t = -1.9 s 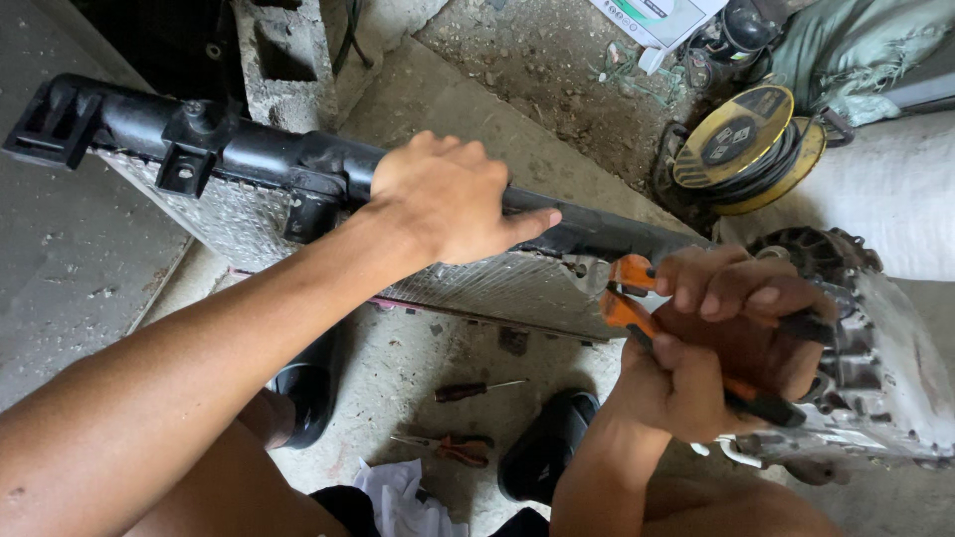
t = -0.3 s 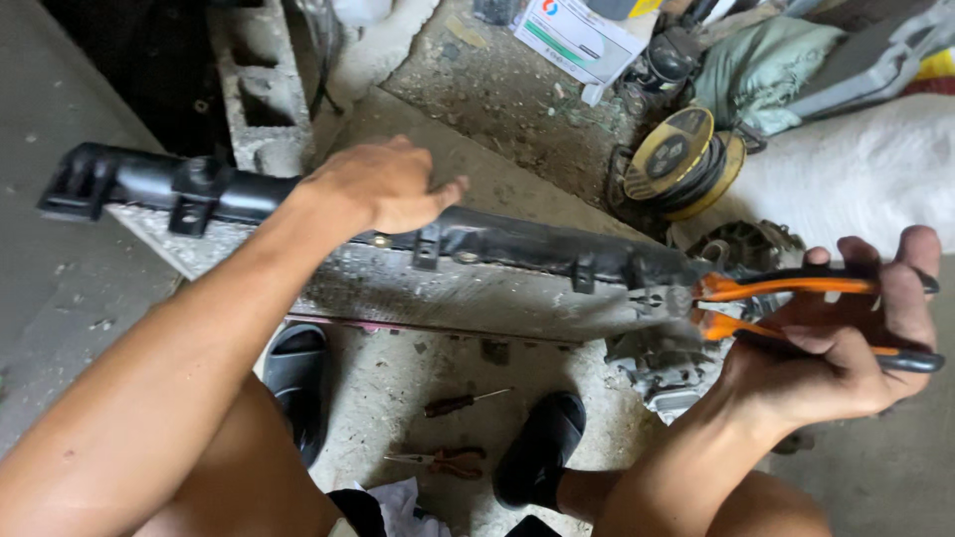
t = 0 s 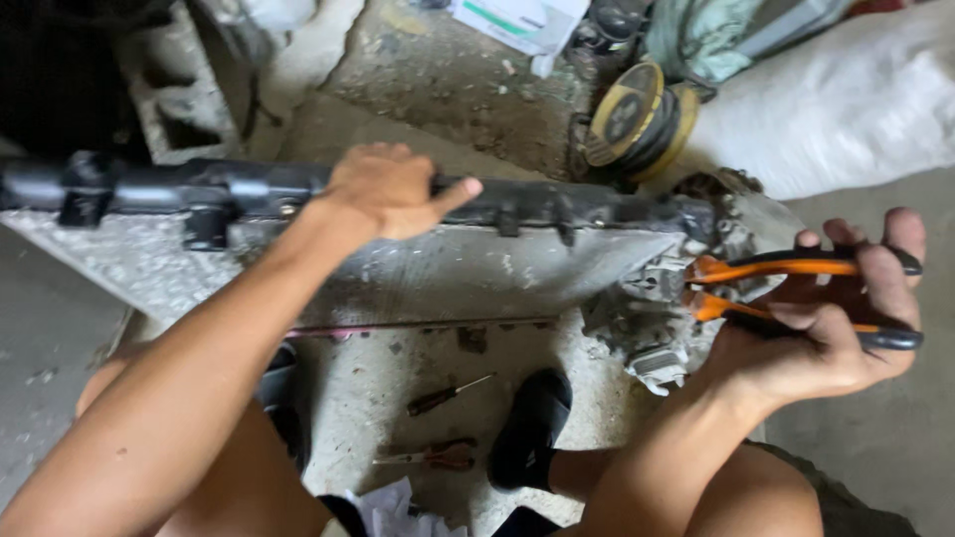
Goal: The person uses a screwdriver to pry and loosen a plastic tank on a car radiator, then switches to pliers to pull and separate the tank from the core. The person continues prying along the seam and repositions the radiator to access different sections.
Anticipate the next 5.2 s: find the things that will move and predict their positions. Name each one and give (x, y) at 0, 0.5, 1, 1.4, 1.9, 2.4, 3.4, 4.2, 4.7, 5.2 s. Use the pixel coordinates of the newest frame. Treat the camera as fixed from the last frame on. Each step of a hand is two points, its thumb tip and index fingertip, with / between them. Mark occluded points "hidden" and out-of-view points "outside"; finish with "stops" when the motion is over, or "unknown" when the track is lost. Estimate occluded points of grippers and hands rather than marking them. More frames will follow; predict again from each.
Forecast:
car radiator with black plastic tank: (366, 251) (377, 268) (371, 272) (372, 277) (374, 273) (371, 269) (371, 287) (379, 269) (374, 272) (386, 264)
orange and black combination pliers: (746, 289) (710, 259) (687, 246) (683, 248) (683, 262) (683, 259) (695, 242) (761, 301) (735, 307) (732, 300)
left hand: (476, 194)/(400, 226) (468, 209)/(398, 214) (478, 215)/(405, 215) (483, 223)/(412, 227) (477, 216)/(390, 244) (427, 256)/(415, 216) (409, 254)/(422, 226) (410, 261)/(411, 228) (412, 262)/(428, 216) (420, 246)/(439, 206)
right hand: (811, 304)/(874, 254) (737, 270)/(777, 227) (715, 257)/(741, 210) (716, 264)/(789, 192) (695, 284)/(815, 230) (687, 289)/(733, 211) (711, 256)/(749, 224) (786, 313)/(833, 265) (749, 326)/(783, 277) (743, 321)/(784, 281)

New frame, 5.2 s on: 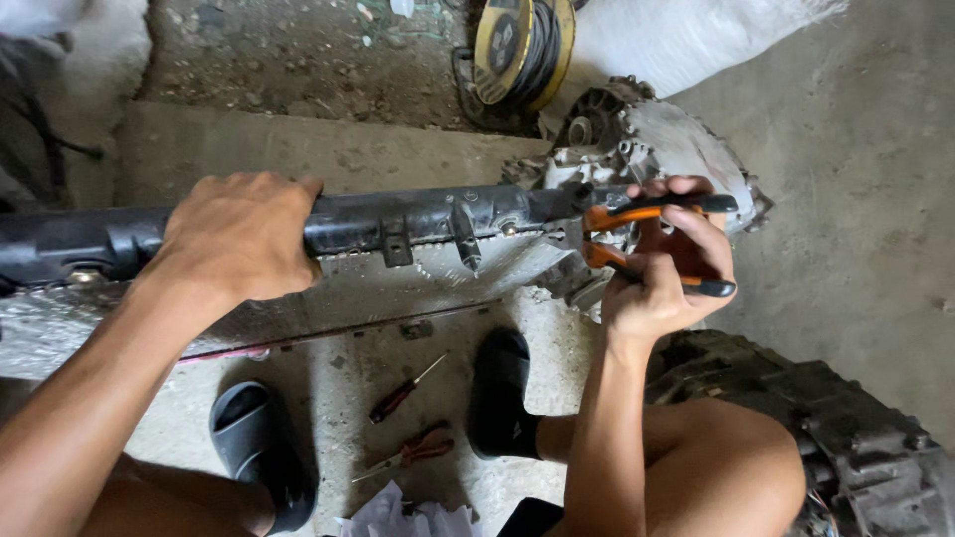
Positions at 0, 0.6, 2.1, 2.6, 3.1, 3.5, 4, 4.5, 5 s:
car radiator with black plastic tank: (261, 301) (253, 303) (246, 318) (246, 317) (236, 321) (234, 324) (235, 327) (252, 304) (247, 304)
orange and black combination pliers: (630, 239) (624, 223) (704, 245) (662, 250) (650, 256) (647, 249) (649, 246) (444, 492) (379, 477)
left hand: (295, 269)/(304, 214) (275, 270)/(303, 193) (293, 292)/(297, 205) (286, 295)/(293, 209) (283, 294)/(284, 211) (284, 294)/(283, 211) (274, 299)/(281, 221) (286, 279)/(287, 207) (287, 280)/(288, 199)
right hand: (645, 255)/(672, 209) (644, 223)/(703, 198) (733, 245)/(777, 226) (666, 260)/(695, 219) (660, 270)/(695, 235) (668, 258)/(707, 250) (681, 249)/(722, 245) (396, 470)/(385, 463) (338, 449)/(340, 432)

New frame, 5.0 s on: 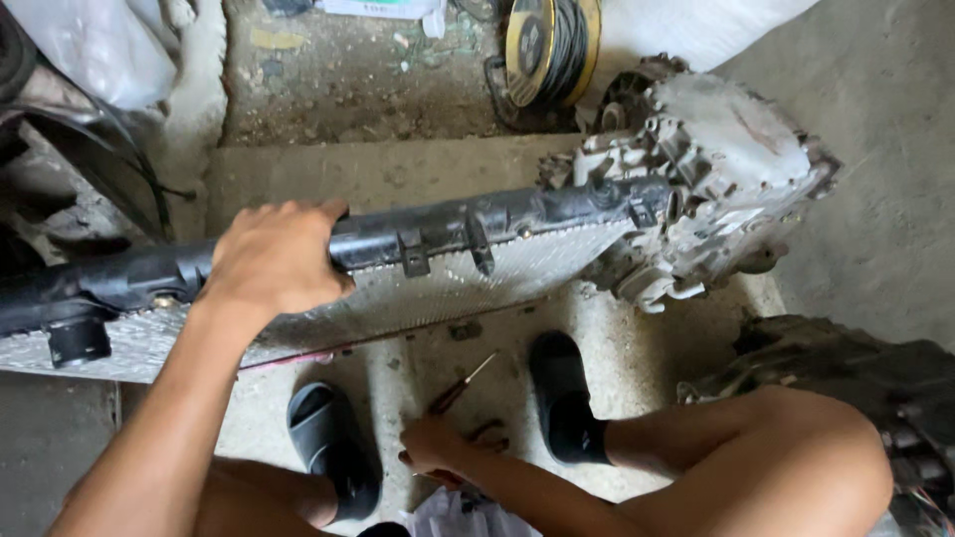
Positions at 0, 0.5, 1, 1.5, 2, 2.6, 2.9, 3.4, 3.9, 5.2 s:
car radiator with black plastic tank: (306, 313) (296, 308) (300, 321) (293, 291) (300, 280) (317, 285) (311, 277) (307, 282) (303, 277) (295, 282)
red and black screwdriver: (460, 386) (459, 386) (534, 348) (647, 290) (623, 216) (580, 236) (604, 194) (608, 165) (611, 166) (577, 213)
left hand: (337, 289)/(335, 219) (386, 227)/(342, 204) (531, 218)/(462, 230) (502, 183)/(435, 190) (502, 171)/(446, 189) (538, 174)/(497, 171) (546, 181)/(492, 171) (543, 184)/(485, 172) (541, 181)/(480, 169) (542, 191)/(473, 174)
right hand: (405, 450)/(406, 435) (409, 408)/(410, 401) (527, 406)/(512, 373) (651, 273)/(664, 262) (634, 224)/(651, 190) (617, 248)/(642, 212) (634, 206)/(659, 169) (643, 112)/(663, 126) (657, 127)/(664, 138) (583, 185)/(600, 182)

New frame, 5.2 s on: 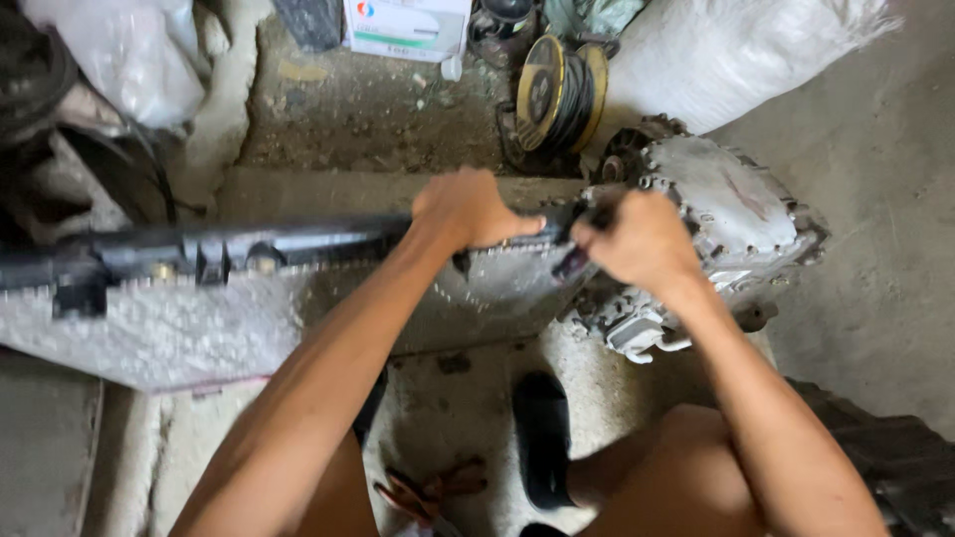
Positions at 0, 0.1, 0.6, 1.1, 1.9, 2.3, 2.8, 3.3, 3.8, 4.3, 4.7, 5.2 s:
red and black screwdriver: (575, 260) (577, 256) (606, 238) (576, 258) (595, 231) (604, 226) (592, 212) (599, 209) (549, 285) (560, 287) (549, 278) (565, 251)
right hand: (583, 231)/(599, 230) (607, 218)/(611, 220) (654, 201)/(666, 222) (604, 238)/(614, 237) (706, 184)/(658, 223) (710, 188)/(661, 207) (699, 152)/(661, 193) (711, 137)/(669, 182) (638, 302)/(591, 322) (650, 309)/(605, 329) (638, 283)/(597, 311) (667, 215)/(622, 259)

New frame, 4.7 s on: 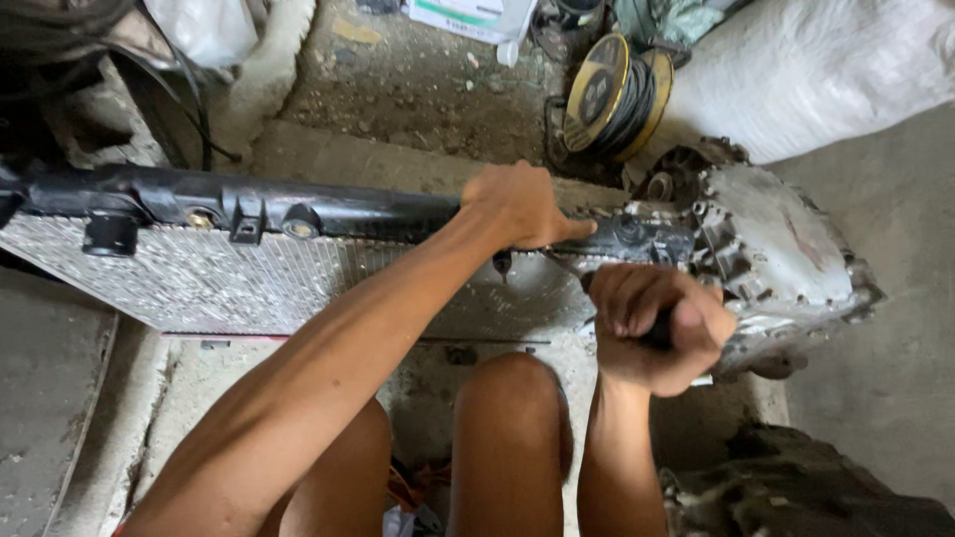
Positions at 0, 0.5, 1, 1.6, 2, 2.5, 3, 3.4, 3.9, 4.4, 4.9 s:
car radiator with black plastic tank: (328, 268) (331, 269) (336, 269) (346, 274) (349, 267) (331, 264) (323, 253) stops
red and black screwdriver: (600, 288) (618, 262) (666, 323) (528, 378) (458, 415) stops
left hand: (598, 233)/(521, 213) (599, 236)/(530, 207) (603, 237)/(544, 191) (601, 229)/(539, 203) (596, 228)/(534, 206) (577, 214)/(511, 193) (554, 204)/(484, 191) (553, 202)/(485, 183) (565, 210)/(495, 192) (565, 210)/(497, 189) (566, 213)/(491, 211)
right hand: (700, 312)/(645, 332) (741, 244)/(679, 282) (753, 308)/(702, 341) (489, 432)/(472, 400) (428, 459)/(427, 434) (415, 464)/(424, 443) (414, 400)/(429, 396) (690, 256)/(660, 248) (675, 192)/(647, 216) (692, 209)/(661, 221) (675, 234)/(657, 232)

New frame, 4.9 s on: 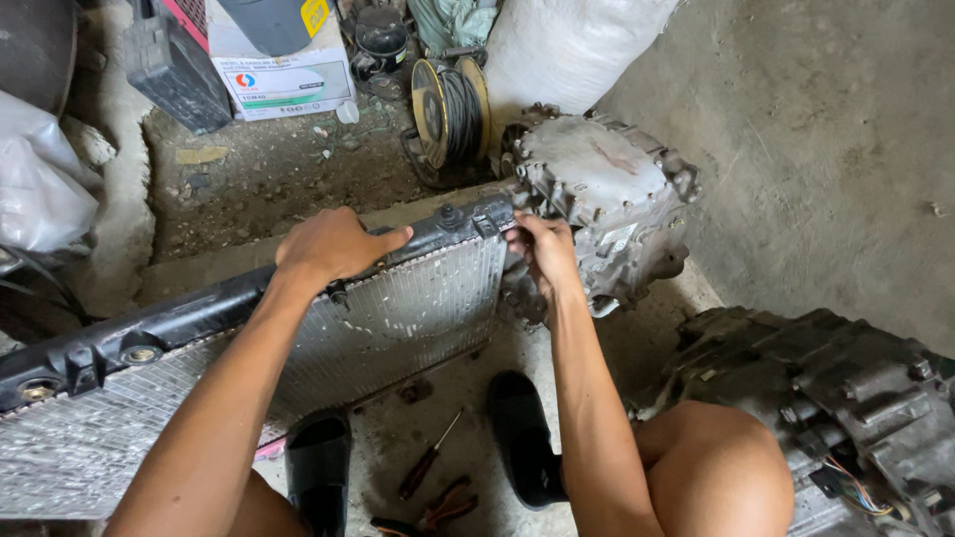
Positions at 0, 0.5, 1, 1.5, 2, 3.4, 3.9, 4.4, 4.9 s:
car radiator with black plastic tank: (209, 380) (201, 380) (205, 366) (183, 368) (172, 370) (251, 357) (249, 363) (268, 349) (233, 352)
left hand: (411, 237)/(355, 264) (403, 238)/(347, 255) (373, 237)/(310, 261) (341, 249)/(288, 276) (325, 255)/(279, 272) (312, 222)/(283, 262) (72, 262)/(76, 286) (196, 230)/(162, 212) (277, 239)/(243, 273)
right hand: (517, 210)/(506, 215) (517, 211)/(506, 213) (493, 213)/(479, 219) (466, 220)/(458, 226) (464, 223)/(450, 229) (450, 176)/(480, 190) (461, 170)/(489, 172) (457, 166)/(479, 165) (380, 449)/(373, 443)

